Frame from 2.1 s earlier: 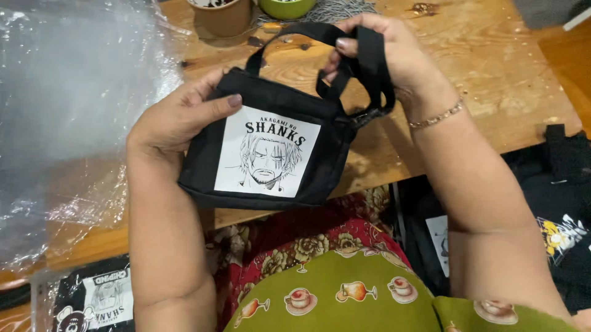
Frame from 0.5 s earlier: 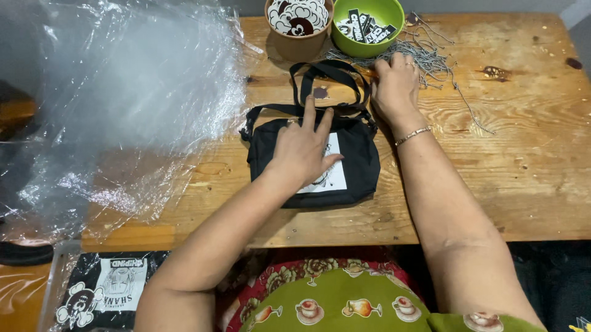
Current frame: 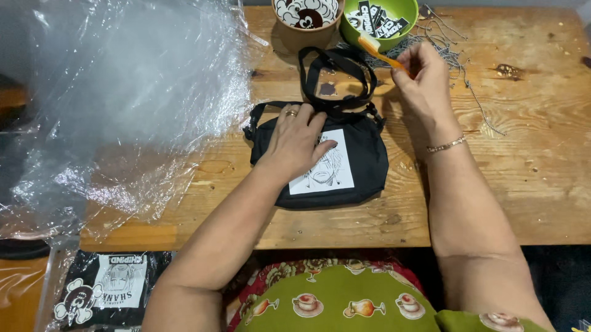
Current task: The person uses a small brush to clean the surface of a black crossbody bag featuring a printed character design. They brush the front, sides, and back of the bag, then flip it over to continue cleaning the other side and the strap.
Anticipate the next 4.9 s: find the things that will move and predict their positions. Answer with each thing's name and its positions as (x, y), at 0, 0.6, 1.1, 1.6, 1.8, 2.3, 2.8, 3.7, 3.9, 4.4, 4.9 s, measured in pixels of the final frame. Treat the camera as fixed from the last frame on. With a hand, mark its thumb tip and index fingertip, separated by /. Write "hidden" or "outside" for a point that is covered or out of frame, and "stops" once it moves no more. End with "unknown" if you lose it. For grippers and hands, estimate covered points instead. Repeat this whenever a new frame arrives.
black crossbody bag with character print: (319, 159) (318, 154) (317, 153) (316, 150) (316, 151) (316, 150) (317, 149) (323, 146) stops
orange toothbrush: (392, 62) (351, 148) (347, 127) (360, 125) (356, 136) (382, 121) (365, 119) (338, 112) (390, 119) (377, 130) (355, 158)
left hand: (334, 143)/(323, 119) (314, 112)/(322, 111) (310, 98)/(311, 119) (311, 93)/(310, 120) (309, 93)/(309, 120) (311, 94)/(303, 118) (332, 119)/(324, 104) (349, 170)/(303, 110) (350, 166)/(305, 111) (344, 143)/(301, 98) (323, 112)/(304, 103)
right hand: (400, 70)/(403, 66) (359, 144)/(361, 143) (354, 133)/(353, 128) (372, 128)/(367, 125) (367, 139)/(366, 136) (387, 119)/(394, 122) (372, 117)/(379, 118) (348, 117)/(342, 112) (403, 119)/(398, 117) (387, 136)/(380, 129) (367, 162)/(365, 161)

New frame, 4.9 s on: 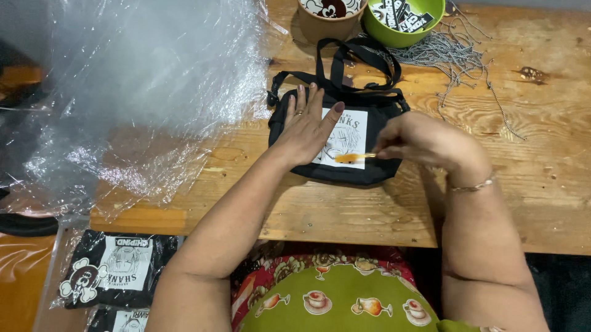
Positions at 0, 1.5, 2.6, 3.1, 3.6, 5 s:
orange toothbrush: (370, 155) (401, 111) (404, 125) (406, 104) (316, 145) (414, 96)
left hand: (343, 105)/(321, 96) (343, 136)/(342, 106) (343, 135)/(342, 106) (347, 137)/(331, 99) (372, 164)/(369, 135) (355, 119)/(342, 113)
right hand: (382, 160)/(380, 159) (410, 115)/(411, 113) (419, 127)/(411, 126) (417, 108)/(418, 109) (327, 142)/(321, 140) (431, 98)/(428, 99)

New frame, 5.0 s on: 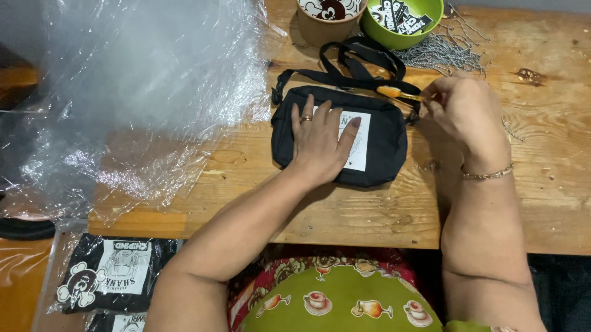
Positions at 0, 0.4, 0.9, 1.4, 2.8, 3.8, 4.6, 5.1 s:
orange toothbrush: (413, 97) (399, 109) (414, 112) (409, 74) (406, 113) (420, 90) (361, 112) (357, 102)
left hand: (355, 121)/(341, 115) (343, 127)/(342, 101) (345, 121)/(344, 100) (338, 128)/(343, 79) (338, 107)/(341, 91) (343, 103)/(340, 93) (339, 96)/(339, 83) (335, 93)/(334, 71)
right hand: (430, 99)/(427, 100) (413, 113)/(410, 109) (435, 121)/(429, 116) (417, 85)/(416, 80) (418, 119)/(412, 119) (433, 103)/(430, 96) (365, 122)/(359, 116) (366, 108)/(361, 103)

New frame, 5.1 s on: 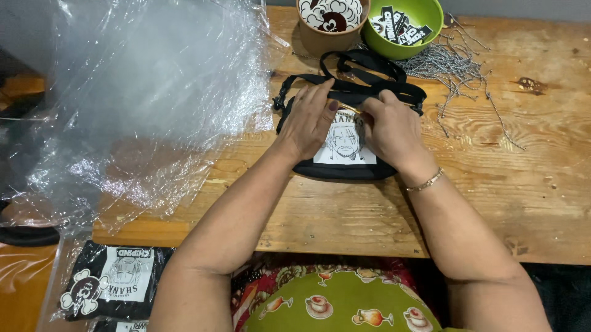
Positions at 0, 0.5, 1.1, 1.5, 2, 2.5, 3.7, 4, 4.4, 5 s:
orange toothbrush: (357, 112) (417, 146) (413, 101) (405, 100) (376, 129) (407, 106) (363, 140) (367, 141) (373, 148) (363, 122)
left hand: (336, 104)/(335, 81) (341, 108)/(341, 92) (349, 109)/(341, 96) (350, 110)/(341, 99) (349, 112)/(341, 101) (343, 113)/(341, 93) (349, 113)/(340, 85) (351, 112)/(340, 88) (351, 113)/(340, 92) (351, 114)/(332, 75)
right hand: (366, 117)/(362, 113) (441, 148)/(430, 143) (423, 112)/(423, 107) (419, 109)/(417, 105) (387, 131)/(382, 124) (429, 114)/(425, 111) (376, 144)/(370, 134) (381, 143)/(379, 139) (385, 147)/(384, 146) (363, 130)/(362, 124)

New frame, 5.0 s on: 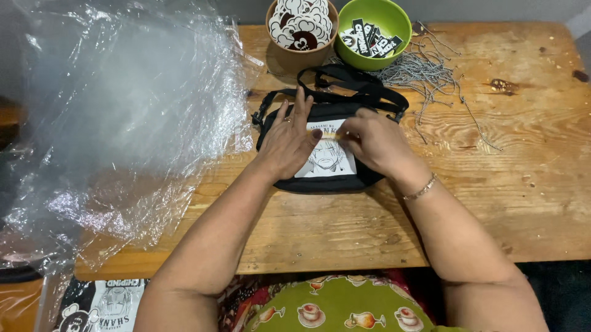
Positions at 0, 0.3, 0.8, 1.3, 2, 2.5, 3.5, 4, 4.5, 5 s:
orange toothbrush: (342, 136) (351, 123) (381, 114) (349, 111) (413, 123) (394, 134) (340, 122) (421, 121) (356, 111) (367, 124)
left hand: (327, 132)/(307, 92) (330, 135)/(308, 93) (347, 166)/(329, 139) (372, 207)/(361, 156) (368, 188)/(353, 145) (378, 201)/(363, 165) (295, 134)/(299, 112) (297, 137)/(296, 111) stops
right hand: (343, 143)/(341, 137) (362, 133)/(360, 132) (399, 126)/(395, 120) (363, 116)/(355, 114) (436, 127)/(426, 125) (411, 134)/(405, 134) (357, 130)/(350, 123) (450, 130)/(442, 127) (369, 117)/(363, 116) (388, 131)/(379, 126)

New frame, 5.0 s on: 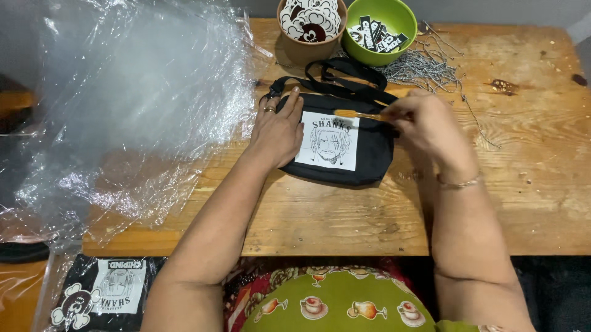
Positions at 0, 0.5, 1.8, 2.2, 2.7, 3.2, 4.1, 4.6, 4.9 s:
black crossbody bag with character print: (329, 139) (329, 137) (330, 134) (330, 133) (329, 133) (330, 133) (336, 138) (321, 149) (314, 151)
orange toothbrush: (371, 116) (352, 159) (396, 140) (392, 123) (404, 110) (389, 99) (418, 89) (389, 81) (375, 92)
left hand: (303, 125)/(302, 99) (308, 119)/(301, 97) (308, 121)/(300, 95) (309, 122)/(300, 94) (309, 122)/(300, 94) (309, 123)/(300, 97) (317, 117)/(309, 100) (371, 160)/(333, 100) (367, 156)/(330, 95)
right hand: (391, 123)/(383, 119) (370, 160)/(367, 157) (414, 141)/(406, 139) (407, 127)/(404, 129) (421, 118)/(415, 120) (381, 122)/(388, 121) (389, 112)/(397, 93) (368, 112)/(368, 93) (378, 120)/(356, 95)

